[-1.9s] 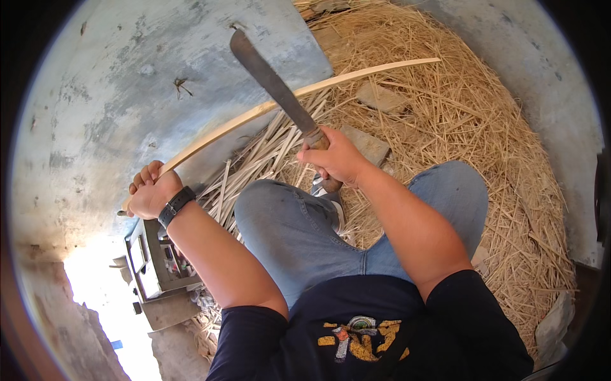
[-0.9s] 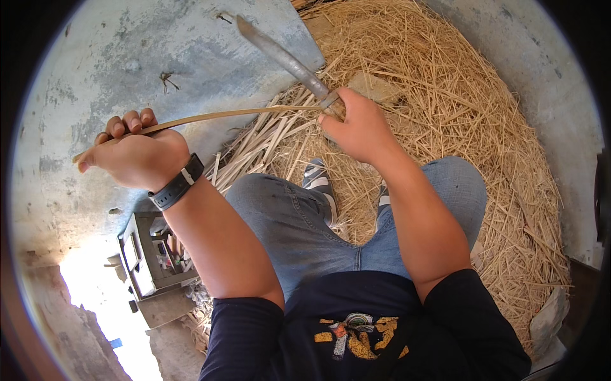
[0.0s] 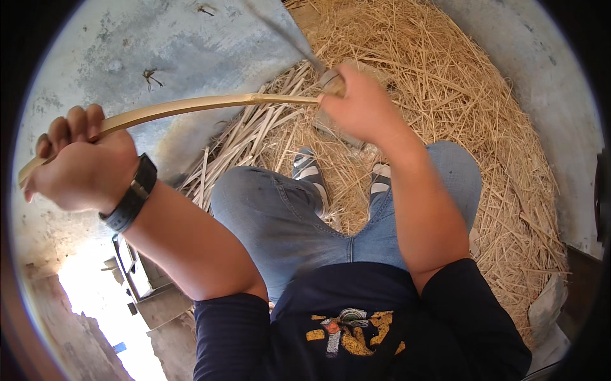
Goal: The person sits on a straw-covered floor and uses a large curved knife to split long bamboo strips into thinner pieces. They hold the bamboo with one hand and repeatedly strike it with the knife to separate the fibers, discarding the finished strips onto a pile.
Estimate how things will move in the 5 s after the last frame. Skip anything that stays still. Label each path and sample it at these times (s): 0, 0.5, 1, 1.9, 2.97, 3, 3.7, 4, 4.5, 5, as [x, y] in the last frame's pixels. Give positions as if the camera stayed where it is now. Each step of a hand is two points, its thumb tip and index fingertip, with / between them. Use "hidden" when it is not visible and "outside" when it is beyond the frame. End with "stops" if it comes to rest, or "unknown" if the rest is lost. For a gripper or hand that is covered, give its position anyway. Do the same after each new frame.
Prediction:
large knife with wooden handle: [310, 57] [307, 54] [265, 98] [272, 100] [263, 113] [255, 115] [320, 125] [253, 125] [272, 123] [323, 125]
long bamboo strip: [205, 102] [197, 94] [186, 82] [191, 91] [205, 100] [202, 99] [204, 94] [197, 98] [197, 100] [199, 103]
right hand: [324, 100]/[333, 81] [311, 97]/[324, 78] [291, 142]/[295, 117] [293, 147]/[291, 129] [285, 155]/[287, 138] [280, 157]/[281, 138] [317, 150]/[318, 145] [282, 159]/[283, 148] [294, 158]/[296, 144] [323, 157]/[326, 152]

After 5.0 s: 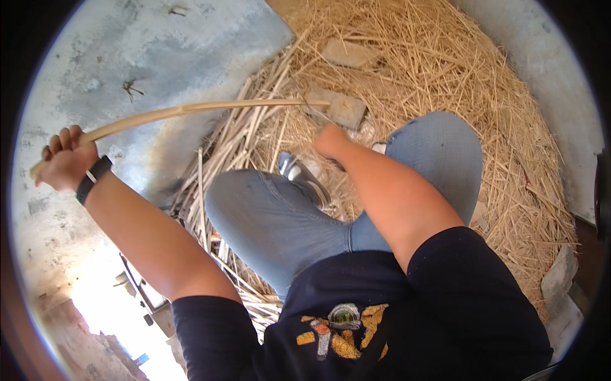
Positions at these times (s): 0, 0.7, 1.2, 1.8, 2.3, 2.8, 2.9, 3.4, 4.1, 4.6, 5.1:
large knife with wooden handle: [313, 112] [267, 119] [215, 133] [299, 56] [236, 67] [221, 81] [220, 78] [232, 79] [223, 109] [241, 103] [238, 104]
long bamboo strip: [180, 110] [181, 125] [148, 167] [133, 210] [137, 166] [139, 134] [138, 136] [155, 127] [173, 119] [178, 120] [179, 116]
left hand: [32, 181]/[51, 151] [43, 205]/[57, 174] unknown
right hand: [316, 145]/[319, 139] [284, 152]/[282, 140] [269, 147]/[268, 135] [293, 88]/[298, 86] [266, 120]/[273, 112] [262, 132]/[264, 121] [262, 130]/[262, 118] [266, 125]/[268, 111] [261, 144]/[262, 130] [272, 138]/[272, 118] [265, 141]/[269, 130]

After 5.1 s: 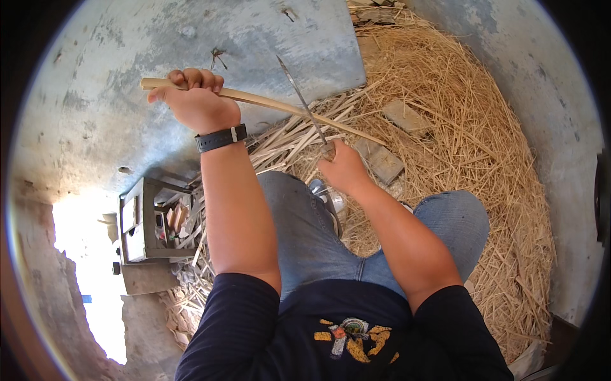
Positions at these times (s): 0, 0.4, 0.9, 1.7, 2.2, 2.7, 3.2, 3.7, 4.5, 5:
large knife with wooden handle: [313, 120] [338, 129] [305, 110] [302, 117] [326, 121] [297, 122] [320, 131] [328, 130] [329, 130] [307, 133]
long bamboo strip: [275, 105] [279, 104] [273, 91] [270, 101] [268, 101] [263, 103] [263, 107] [263, 110] [271, 118] [270, 121]
left hand: [144, 98]/[182, 78] [144, 90]/[186, 70] [136, 71]/[178, 58] [142, 83]/[182, 74] [140, 84]/[183, 76] [140, 90]/[177, 80] [146, 87]/[177, 86] [142, 94]/[171, 98] [137, 112]/[164, 112] [136, 118]/[164, 118]
right hand: [323, 161]/[328, 153] [337, 159]/[343, 152] [324, 155]/[325, 142] [323, 163]/[323, 153] [337, 159]/[341, 146] [313, 166]/[317, 153] [327, 166]/[331, 152] [333, 164]/[337, 155] [335, 162]/[340, 155] [325, 168]/[328, 157]

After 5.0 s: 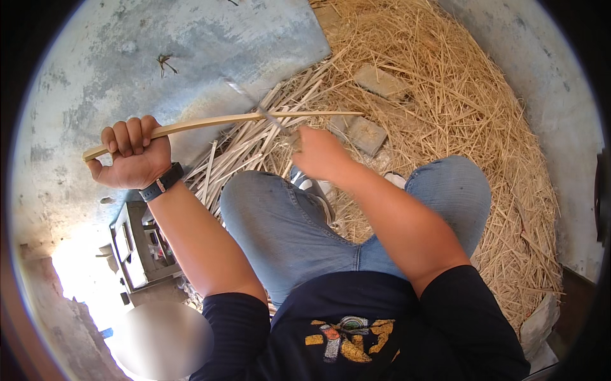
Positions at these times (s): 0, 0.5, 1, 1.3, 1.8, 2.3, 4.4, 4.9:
large knife with wooden handle: [273, 119] [288, 98] [309, 94] [298, 93] [317, 106] [304, 86] [395, 72] [374, 74]
long bamboo strip: [226, 118] [173, 116] [174, 100] [171, 103] [164, 114] [183, 88] hidden [206, 104]
left hand: [87, 159]/[113, 149] [89, 132]/[125, 112] [94, 86]/[128, 74] [96, 93]/[130, 82] [97, 91]/[132, 89] [104, 47]/[157, 40] unknown
right hand: [300, 154]/[301, 141] [307, 141]/[312, 127] [320, 133]/[321, 121] [311, 137]/[311, 126] [318, 138]/[323, 127] [308, 133]/[314, 126] [368, 110]/[378, 106] [353, 120]/[362, 117]

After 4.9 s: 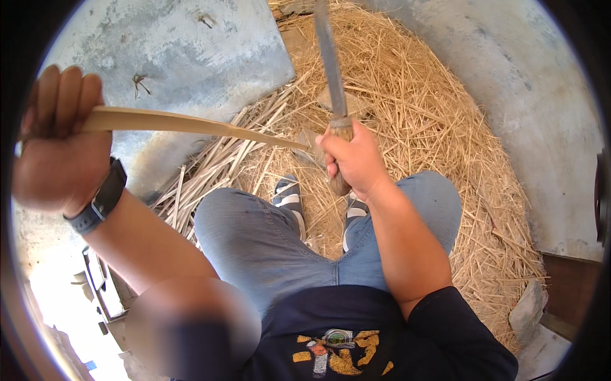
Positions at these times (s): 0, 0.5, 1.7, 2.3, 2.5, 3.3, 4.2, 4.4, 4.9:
large knife with wooden handle: [337, 95] [270, 127] [274, 142] [256, 148] [262, 145] [258, 138] [258, 144] [266, 143] [274, 142]
long bamboo strip: [186, 124] [181, 94] [167, 118] [167, 115] [169, 111] [168, 118] [176, 113] [175, 109] [180, 103]
right hand: [319, 139]/[327, 136] [287, 181]/[288, 157] [277, 154]/[279, 168] [272, 160]/[272, 183] [274, 157]/[274, 182] [277, 172]/[291, 162] [280, 182]/[288, 169] [276, 177]/[285, 163] [281, 176]/[291, 160]

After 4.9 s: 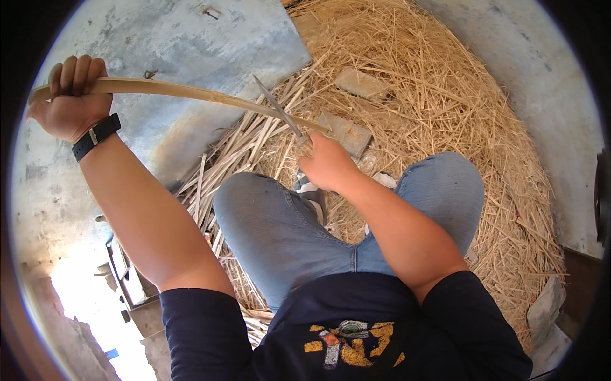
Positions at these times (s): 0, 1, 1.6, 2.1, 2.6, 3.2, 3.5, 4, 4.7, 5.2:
large knife with wooden handle: [291, 125] [271, 125] [275, 121] [303, 131] [289, 125] [286, 128] [247, 125] [252, 138] [278, 138] [249, 126]
long bamboo strip: [191, 92] [188, 92] [191, 91] [196, 97] [193, 108] [193, 112] [193, 108] [186, 119] [193, 115] [190, 113]
right hand: [299, 159]/[310, 143] [292, 167]/[300, 150] [297, 161]/[306, 140] [310, 164]/[317, 152] [301, 161]/[307, 149] [285, 163]/[298, 162] [263, 156]/[270, 150] [276, 171]/[277, 160] [292, 162]/[294, 153] [273, 158]/[276, 146]

